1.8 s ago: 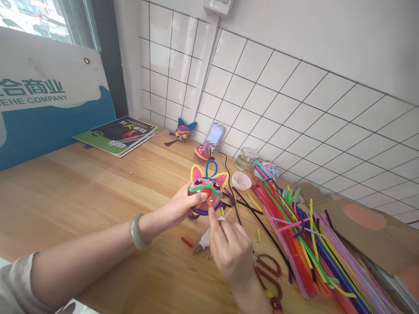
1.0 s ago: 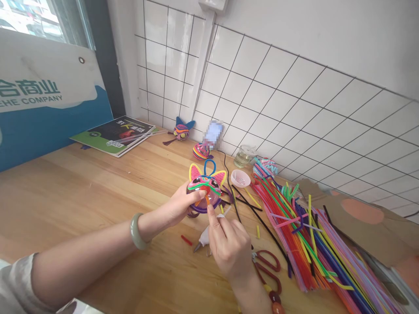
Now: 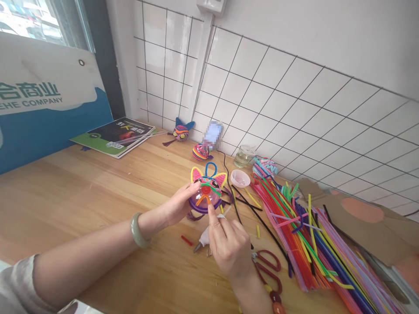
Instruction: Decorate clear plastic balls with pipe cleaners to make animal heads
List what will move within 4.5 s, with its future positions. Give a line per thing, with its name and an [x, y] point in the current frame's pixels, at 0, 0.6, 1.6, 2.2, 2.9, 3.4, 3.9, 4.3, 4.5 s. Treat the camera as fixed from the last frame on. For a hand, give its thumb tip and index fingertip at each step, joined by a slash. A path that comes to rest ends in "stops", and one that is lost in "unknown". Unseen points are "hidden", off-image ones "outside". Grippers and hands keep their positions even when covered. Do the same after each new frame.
clear ball animal head with pink ears: [207, 194] [209, 193] [207, 193] [208, 195] [213, 195] [228, 203] [245, 201] [256, 197] [257, 197]
orange pipe cleaner: hidden hidden hidden hidden hidden [244, 223] [254, 227] [262, 229] [262, 229]
left hand: [203, 183]/[214, 188] [205, 185]/[213, 188] [208, 190]/[213, 193] [204, 185]/[214, 196] [185, 169]/[218, 190] [190, 174]/[228, 198] [206, 182]/[201, 198] [196, 179]/[188, 184] [197, 183]/[189, 184]
right hand: [213, 223]/[210, 202] [215, 222]/[211, 201] [209, 219]/[209, 200] [214, 217]/[212, 199] [215, 215]/[218, 199] [216, 216]/[242, 202] [240, 207]/[264, 200] [274, 201]/[264, 196] unknown

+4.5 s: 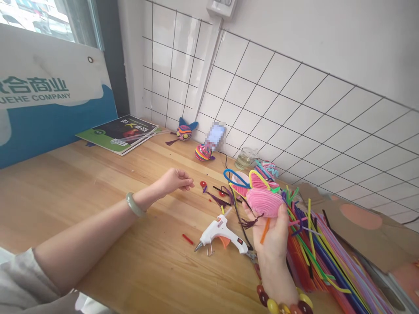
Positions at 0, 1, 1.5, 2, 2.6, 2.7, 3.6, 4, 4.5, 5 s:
clear ball animal head with pink ears: [259, 199] [263, 200] [262, 200] [255, 202] [216, 218] [214, 218] [230, 209] [223, 207] [214, 205] [207, 193]
orange pipe cleaner: [263, 231] [264, 230] [264, 230] [260, 232] [225, 215] [222, 215] [238, 210] [228, 209] [222, 218] [216, 227]
left hand: [199, 183]/[192, 183] [185, 160]/[178, 171] [195, 176]/[188, 173] [194, 171]/[188, 176] [204, 178]/[203, 180] [208, 189]/[212, 179] [214, 185]/[204, 172] [220, 199]/[205, 180] [217, 196]/[205, 181] [212, 191]/[197, 171]

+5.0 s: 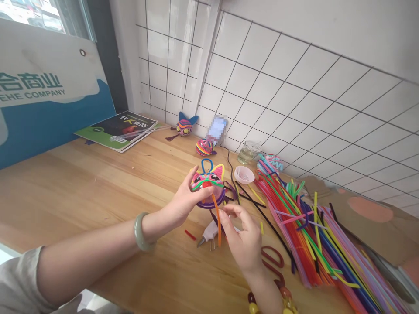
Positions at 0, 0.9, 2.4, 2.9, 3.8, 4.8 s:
clear ball animal head with pink ears: [209, 188] [211, 194] [211, 195] [211, 194] [205, 187] [196, 167]
orange pipe cleaner: [219, 223] [229, 235] [230, 236] [230, 236] [213, 221] [199, 195]
left hand: [214, 187]/[198, 167] [219, 194]/[204, 172] [220, 195]/[209, 175] [220, 195]/[208, 173] [211, 179]/[206, 169] [190, 152]/[199, 154]
right hand: [223, 212]/[222, 211] [219, 209]/[218, 217] [219, 209]/[220, 220] [218, 209]/[219, 220] [269, 247]/[266, 241] [272, 259]/[269, 243]

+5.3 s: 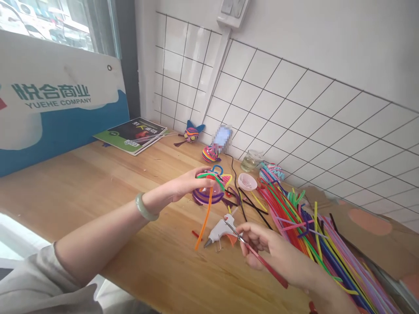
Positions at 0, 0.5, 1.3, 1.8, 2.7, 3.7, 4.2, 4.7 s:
clear ball animal head with pink ears: [209, 188] [213, 206] [215, 211] [214, 216] [213, 220] [213, 216] [213, 217] [213, 210]
orange pipe cleaner: [205, 223] [195, 246] [194, 248] [195, 252] [202, 264] [193, 251] [198, 252] [198, 244]
red-handled scissors: [254, 252] [238, 243] [240, 242] [240, 246] [242, 250] [241, 248] [241, 247] [239, 243]
left hand: [216, 181]/[214, 169] [223, 205]/[227, 190] [225, 211]/[227, 195] [224, 214]/[227, 198] [223, 220]/[228, 203] [224, 215]/[226, 202] [224, 214]/[226, 202] [223, 211]/[225, 196]
right hand: [240, 260]/[232, 241] [242, 248]/[230, 247] [230, 252]/[224, 246] [226, 252]/[224, 246] [227, 259]/[232, 248] [226, 260]/[226, 243] [224, 253]/[230, 243] [225, 245]/[228, 240]

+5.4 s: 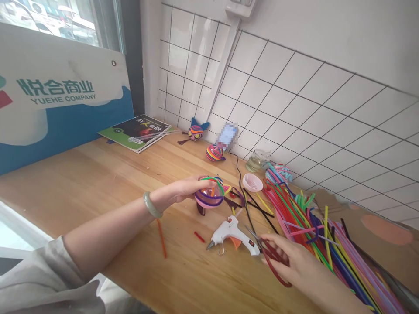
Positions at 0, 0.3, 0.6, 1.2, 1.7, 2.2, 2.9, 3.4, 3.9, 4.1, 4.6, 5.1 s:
clear ball animal head with pink ears: [209, 192] [213, 192] [219, 199] [219, 202] [222, 203] [222, 202] [216, 189] [215, 187] [216, 189] stops
red-handled scissors: [268, 252] [281, 266] [282, 267] [290, 270] stops
white hot glue gun: [231, 232] [231, 232] [231, 232] [231, 232] [231, 232] [231, 232] [231, 232] [240, 224] [267, 215] [264, 216] [262, 216] [261, 216]
left hand: [218, 184]/[219, 186] [221, 182]/[222, 188] [229, 192]/[228, 188] [229, 196]/[225, 191] [224, 180]/[234, 195] [234, 205]/[232, 190] [225, 185]/[227, 186] [222, 180]/[226, 182] [222, 181]/[227, 186] [224, 185]/[227, 186] stops
right hand: [264, 257]/[256, 247] [286, 263]/[275, 261] [259, 231]/[252, 232] [231, 211]/[229, 214] [231, 210]/[233, 212] [230, 210]/[230, 213] [240, 228]/[244, 238] [238, 234]/[238, 238] [259, 226]/[250, 227] [256, 227]/[258, 230] [255, 228]/[261, 231] [255, 229]/[259, 228]

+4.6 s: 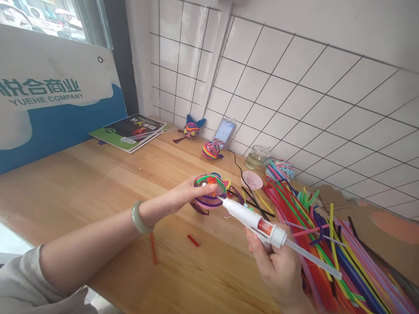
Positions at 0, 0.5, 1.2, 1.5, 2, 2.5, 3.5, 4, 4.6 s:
clear ball animal head with pink ears: [210, 191] [210, 192] [210, 191] [211, 191] [210, 192] [211, 192] [214, 200] [219, 207] [218, 209]
white hot glue gun: [254, 223] [253, 223] [254, 223] [254, 223] [255, 223] [260, 221] [221, 237] stops
left hand: [217, 187]/[222, 188] [218, 188]/[224, 186] [218, 188]/[222, 187] [219, 188]/[221, 187] [218, 187]/[220, 188] [217, 186]/[222, 191] [222, 197]/[229, 192] [226, 210]/[231, 201] [228, 208]/[230, 204]
right hand: [251, 233]/[257, 236] [250, 234]/[256, 233] [250, 233]/[255, 233] [250, 234]/[255, 234] [251, 232]/[257, 234] [254, 230]/[256, 233] [233, 227]/[237, 224] [225, 223]/[234, 208] [224, 224]/[234, 209]

